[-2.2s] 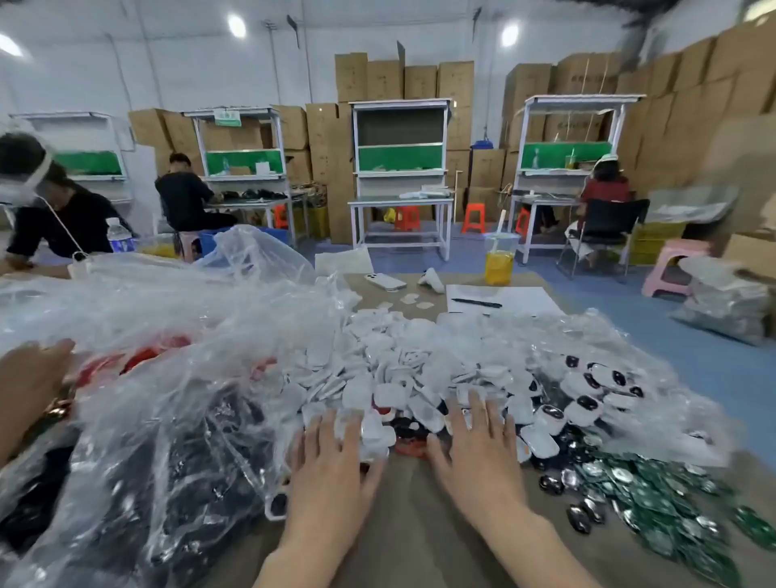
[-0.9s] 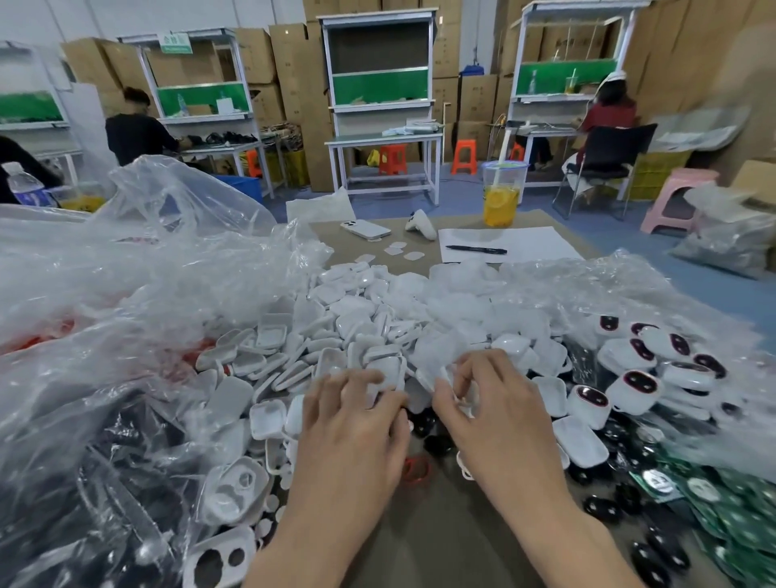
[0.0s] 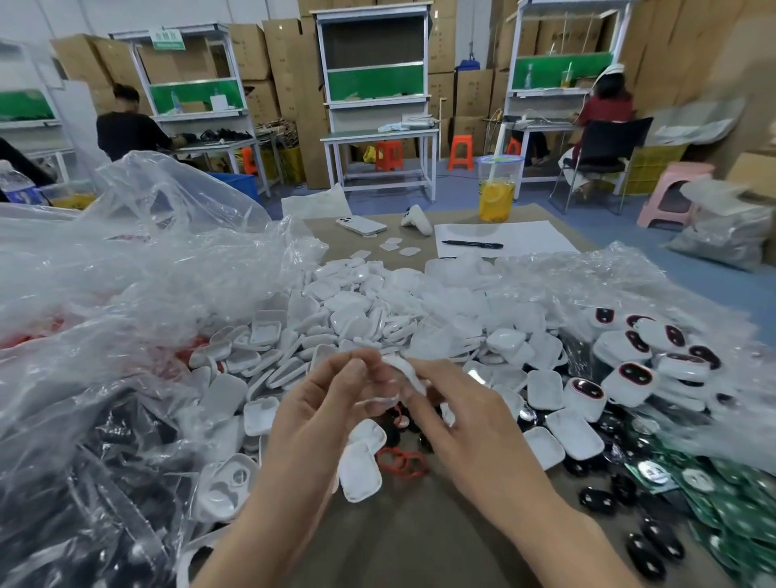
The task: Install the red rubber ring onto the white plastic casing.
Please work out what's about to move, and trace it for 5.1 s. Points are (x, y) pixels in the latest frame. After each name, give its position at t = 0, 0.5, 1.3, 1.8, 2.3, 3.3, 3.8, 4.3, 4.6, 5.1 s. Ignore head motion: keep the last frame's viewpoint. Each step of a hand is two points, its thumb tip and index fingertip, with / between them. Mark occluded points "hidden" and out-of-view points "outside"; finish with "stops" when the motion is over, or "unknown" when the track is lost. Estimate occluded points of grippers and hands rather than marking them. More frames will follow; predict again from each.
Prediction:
white plastic casing with cutouts: (404, 372) (477, 340) (470, 343) (464, 348) (459, 360) (446, 388) stops
red rubber ring: (412, 466) (412, 466) (406, 442) (401, 425) (373, 395) (394, 383) (401, 389) (398, 392) (390, 398) (392, 398)
left hand: (359, 367)/(381, 361) (405, 438)/(402, 425) (473, 544)/(451, 516) (427, 436)/(435, 418) (364, 382)/(370, 372) (385, 392)/(388, 392) (386, 394)/(396, 402) (385, 395)/(395, 408) (396, 402)/(404, 375) (399, 400)/(408, 396)
right hand: (406, 389)/(393, 371) (474, 341)/(464, 340) (467, 344)/(457, 335) (460, 353)/(462, 313) (409, 352)/(401, 385) (396, 385)/(393, 375) (390, 399)/(399, 391) (388, 400)/(397, 393) (399, 386)/(399, 372) (397, 389)/(396, 364)

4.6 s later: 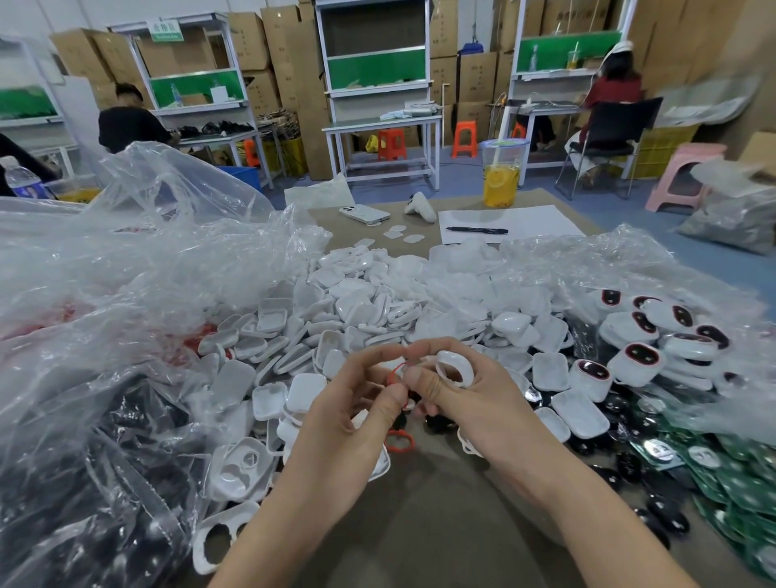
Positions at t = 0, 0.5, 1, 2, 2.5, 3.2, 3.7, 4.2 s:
white plastic casing with cutouts: (453, 369) (450, 370) (454, 366) (405, 370) (392, 369) stops
red rubber ring: (395, 379) (397, 380) (407, 388) (390, 367) stops
left hand: (402, 384)/(409, 357) (404, 381)/(413, 377) (402, 386)/(404, 389) (382, 362)/(385, 360) stops
right hand: (404, 368)/(404, 354) (402, 371)/(401, 347) (407, 357)/(398, 352) (409, 368)/(402, 332) (396, 374)/(381, 346) (393, 375)/(380, 345) (389, 374)/(374, 353) (392, 376)/(371, 357)

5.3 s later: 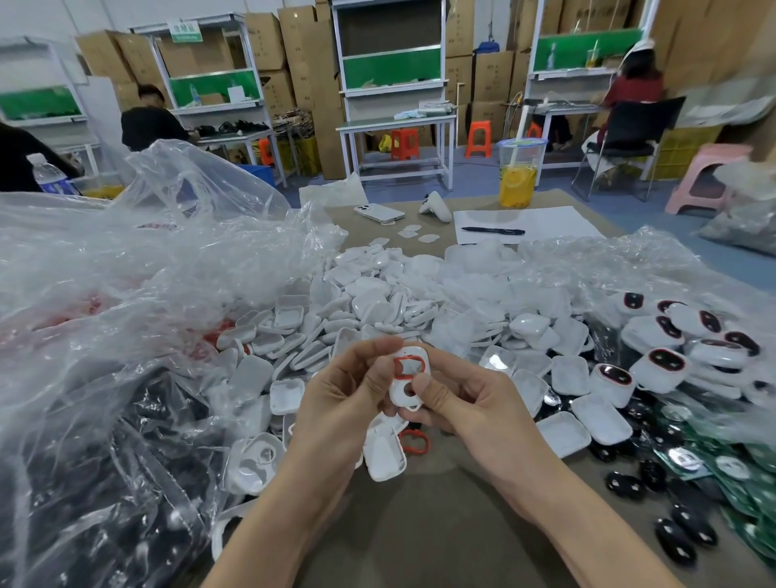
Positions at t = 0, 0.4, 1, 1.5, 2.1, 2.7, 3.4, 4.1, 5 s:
left hand: (397, 364)/(409, 355) (400, 359)/(407, 349) (391, 356)/(408, 345) (391, 363)/(406, 351) (392, 359)/(409, 350) (404, 359)/(400, 362) (400, 361)/(404, 337) (402, 358)/(397, 363) (400, 360)/(403, 366)
right hand: (414, 372)/(398, 344) (412, 377)/(396, 346) (410, 377)/(391, 344) (409, 377)/(383, 355) (409, 380)/(385, 357) (411, 373)/(390, 350) (421, 364)/(408, 343) (417, 372)/(404, 362) (403, 393)/(394, 386)

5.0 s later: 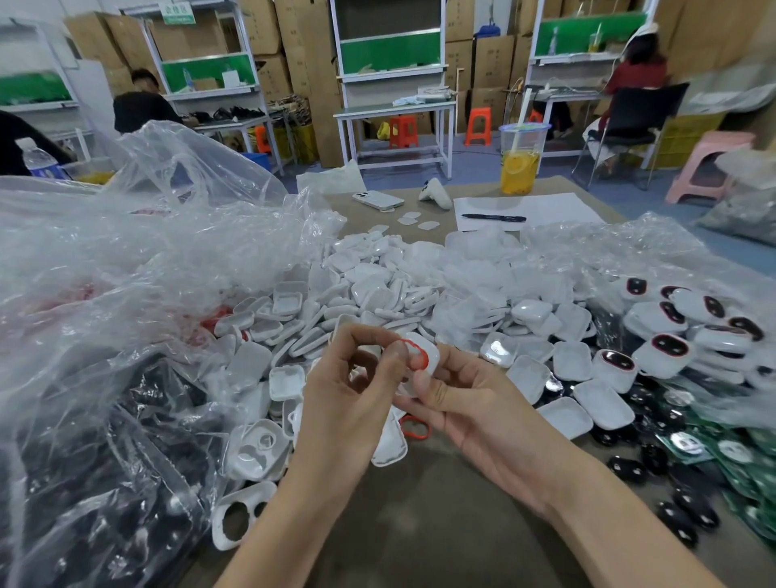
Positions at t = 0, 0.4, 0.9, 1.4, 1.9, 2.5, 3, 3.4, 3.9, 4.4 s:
red rubber ring: (415, 355) (418, 342) (434, 364) (432, 363) (419, 363) (432, 365) (418, 351) stops
left hand: (402, 345)/(405, 351) (408, 348)/(405, 345) (429, 371)/(436, 339) (430, 368)/(446, 336) (410, 363)/(427, 342) (429, 370)/(441, 339) (407, 354)/(426, 337) (397, 350)/(414, 323) (412, 353)/(431, 344) (416, 366)/(417, 348)
right hand: (404, 378)/(395, 372) (422, 355)/(404, 338) (432, 356)/(409, 366) (429, 355)/(407, 367) (422, 360)/(399, 355) (429, 358)/(418, 383) (422, 354)/(409, 346) (419, 355)/(405, 345) (419, 351)/(408, 341) (430, 344)/(413, 327)

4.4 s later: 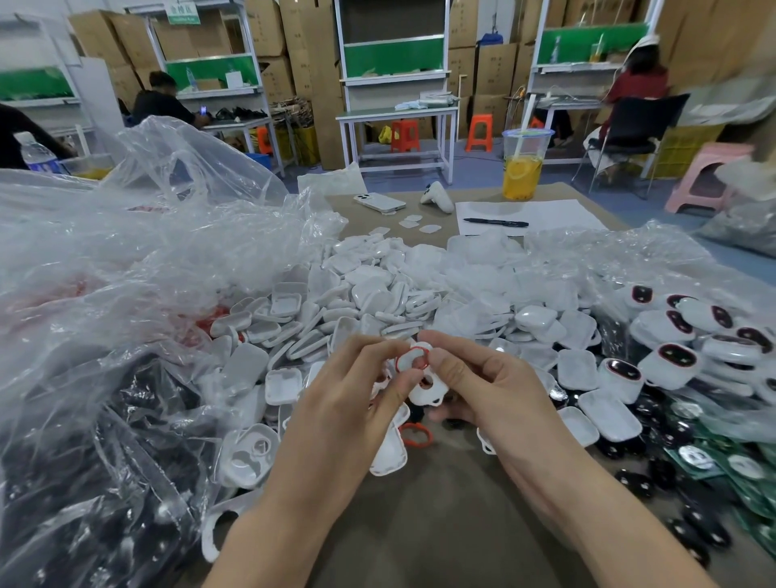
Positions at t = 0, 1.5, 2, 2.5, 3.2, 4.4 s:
left hand: (418, 371)/(419, 353) (425, 374)/(445, 338) (416, 371)/(431, 348) (420, 369)/(426, 335) (426, 362)/(421, 327) (412, 364)/(428, 383)
right hand: (433, 349)/(416, 332) (440, 358)/(416, 345) (425, 377)/(412, 340) (430, 369)/(408, 340) (435, 364)/(408, 344) (435, 367)/(403, 349)

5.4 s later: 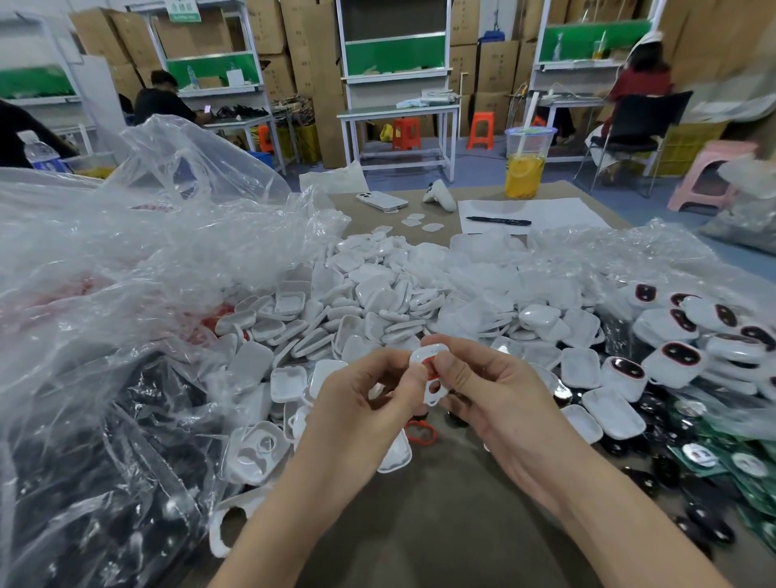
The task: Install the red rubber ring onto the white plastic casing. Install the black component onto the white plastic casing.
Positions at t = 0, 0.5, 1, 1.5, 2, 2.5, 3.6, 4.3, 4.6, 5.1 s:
white plastic casing with cutouts: (429, 371) (429, 368) (431, 366) (434, 365) (503, 342) (526, 342) (487, 373) (459, 346) (439, 350) (425, 353)
red rubber ring: (432, 365) (431, 363) (431, 360) (437, 358) (512, 335) hidden (488, 362) hidden hidden hidden
black oval component: hidden hidden hidden hidden hidden hidden (438, 355) (442, 349) (433, 344) (425, 343)
left hand: (423, 368)/(440, 373) (428, 364)/(447, 349) (438, 369)/(445, 373) (440, 361)/(444, 364) (465, 392)/(461, 368) (469, 375)/(460, 396) (433, 352)/(445, 336) (431, 352)/(444, 338) (428, 349)/(424, 342) (421, 344)/(411, 326)
right hand: (440, 352)/(415, 344) (437, 357)/(415, 346) (435, 351)/(421, 341) (436, 346)/(427, 341) (504, 320)/(482, 301) (515, 316)/(502, 298) (500, 307)/(453, 349) (454, 342)/(448, 320) (437, 349)/(435, 327) (429, 354)/(427, 341)

